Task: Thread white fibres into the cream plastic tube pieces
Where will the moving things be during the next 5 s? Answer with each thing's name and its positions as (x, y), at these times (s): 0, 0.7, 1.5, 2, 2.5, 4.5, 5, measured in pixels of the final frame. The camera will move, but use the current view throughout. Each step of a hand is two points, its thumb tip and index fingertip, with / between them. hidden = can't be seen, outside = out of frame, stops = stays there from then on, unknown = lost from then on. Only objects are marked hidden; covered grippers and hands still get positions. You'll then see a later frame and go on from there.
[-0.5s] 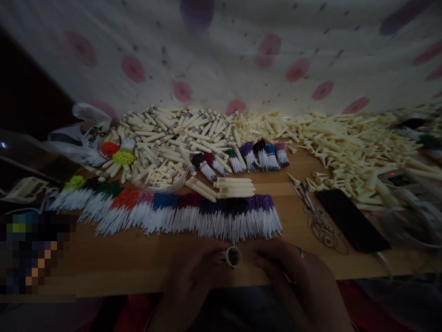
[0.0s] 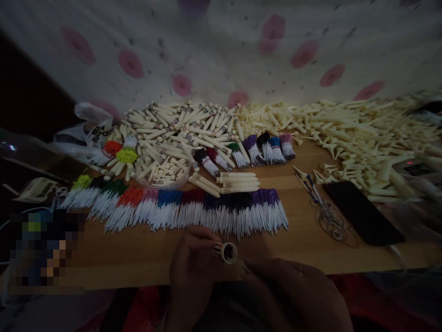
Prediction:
metal tweezers: (247, 268) (248, 266) (247, 265) (246, 261) (248, 256) hidden hidden
smartphone in reddish case: (54, 251) (54, 251) (54, 251) (54, 251) (54, 251) hidden (57, 235)
left hand: (222, 250)/(215, 251) (231, 255)/(225, 248) stops
right hand: (246, 269)/(241, 274) (249, 265)/(237, 276) (250, 265)/(242, 284) (247, 269)/(238, 284) (252, 256)/(245, 271) unknown

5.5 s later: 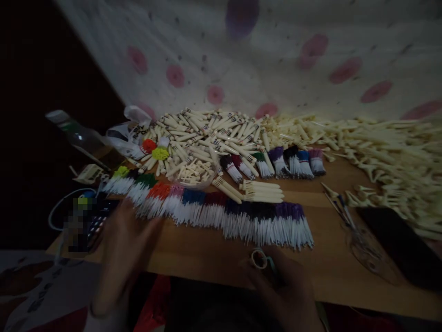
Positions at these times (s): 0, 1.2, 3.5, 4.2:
cream slotted plastic tube: (259, 260) (248, 258) (214, 232) (203, 254)
metal tweezers: (271, 265) (283, 273) (332, 229) (332, 229)
left hand: (159, 217)/(138, 198) (245, 251)/(250, 243) (214, 240)/(217, 230) (204, 252)/(211, 249)
right hand: (244, 256)/(247, 261) (283, 275)/(267, 271) unknown

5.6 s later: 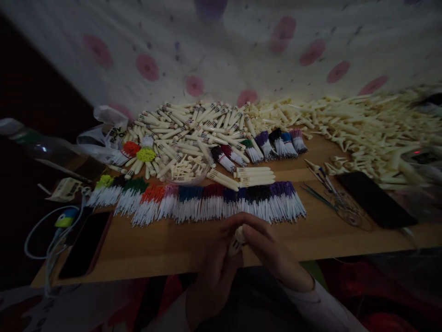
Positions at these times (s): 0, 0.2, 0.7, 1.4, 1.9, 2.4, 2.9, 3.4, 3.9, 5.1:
cream slotted plastic tube: (235, 245) (248, 243) (304, 234) (299, 233) (358, 242) (328, 238) (271, 223) (275, 221) (270, 224) (268, 246)
metal tweezers: (318, 196) (318, 196) (318, 196) (318, 196) (318, 196) (316, 193) (313, 190) (315, 192) (315, 208) (292, 246)
cream plastic cap with stem: (240, 233) (253, 225) (323, 219) (318, 222) (391, 227) (419, 200) (364, 199) (335, 198) stops
left hand: (235, 249)/(239, 232) (251, 252)/(248, 235) (294, 240)/(285, 221) (292, 236)/(277, 227) (361, 247)/(332, 253) (338, 242)/(312, 248) (277, 227)/(263, 230) (278, 222)/(264, 226) (271, 226)/(261, 229) (262, 240)/(265, 236)
right hand: (238, 227)/(225, 233) (253, 205)/(226, 236) (324, 197)/(281, 231) (317, 205)/(295, 234) (398, 210)/(354, 218) outside/(375, 187) (310, 189)/(312, 196) (320, 197)/(318, 198) (320, 208)/(305, 209) (329, 252)/(313, 265)

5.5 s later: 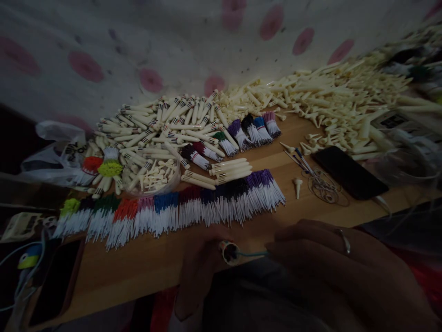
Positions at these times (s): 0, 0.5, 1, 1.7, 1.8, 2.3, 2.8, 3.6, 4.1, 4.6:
cream slotted plastic tube: (229, 252) (231, 255) (234, 251) (223, 234) (223, 235) (227, 238) (226, 236) (229, 245) (227, 247) (223, 244)
metal tweezers: (252, 255) (250, 256) (250, 250) (247, 242) (247, 244) (248, 244) (247, 247) (251, 262) (267, 262) (254, 251)
left hand: (223, 245)/(229, 242) (226, 249)/(228, 243) (225, 244)/(230, 241) (228, 241)/(221, 237) (227, 241)/(220, 238) (231, 242)/(220, 236) (229, 244)/(221, 239) (235, 251)/(219, 248) (225, 242)/(217, 237) (221, 241)/(213, 239)
right hand: (290, 257)/(273, 272) (274, 257)/(257, 272) (283, 249)/(264, 263) (271, 251)/(261, 267) (271, 251)/(262, 268) (267, 250)/(256, 262) (271, 259)/(263, 275) (271, 271)/(253, 264) (290, 268)/(274, 276) (264, 256)/(264, 275)

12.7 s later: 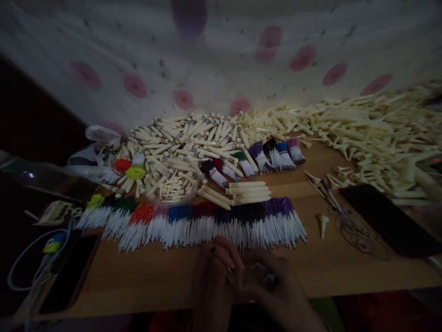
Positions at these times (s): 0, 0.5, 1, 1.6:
cream slotted plastic tube: hidden (235, 258) (251, 247) (253, 255)
metal tweezers: (266, 275) (259, 271) (267, 259) (269, 259)
white stick with dark tip: (221, 258) (195, 258) (99, 204) hidden
left hand: (220, 253)/(229, 269) (187, 244)/(203, 236) (98, 200)/(95, 207) (111, 207)/(106, 212)
right hand: (235, 280)/(236, 269) (243, 274)/(236, 264) (247, 254)/(247, 253) (253, 253)/(247, 252)

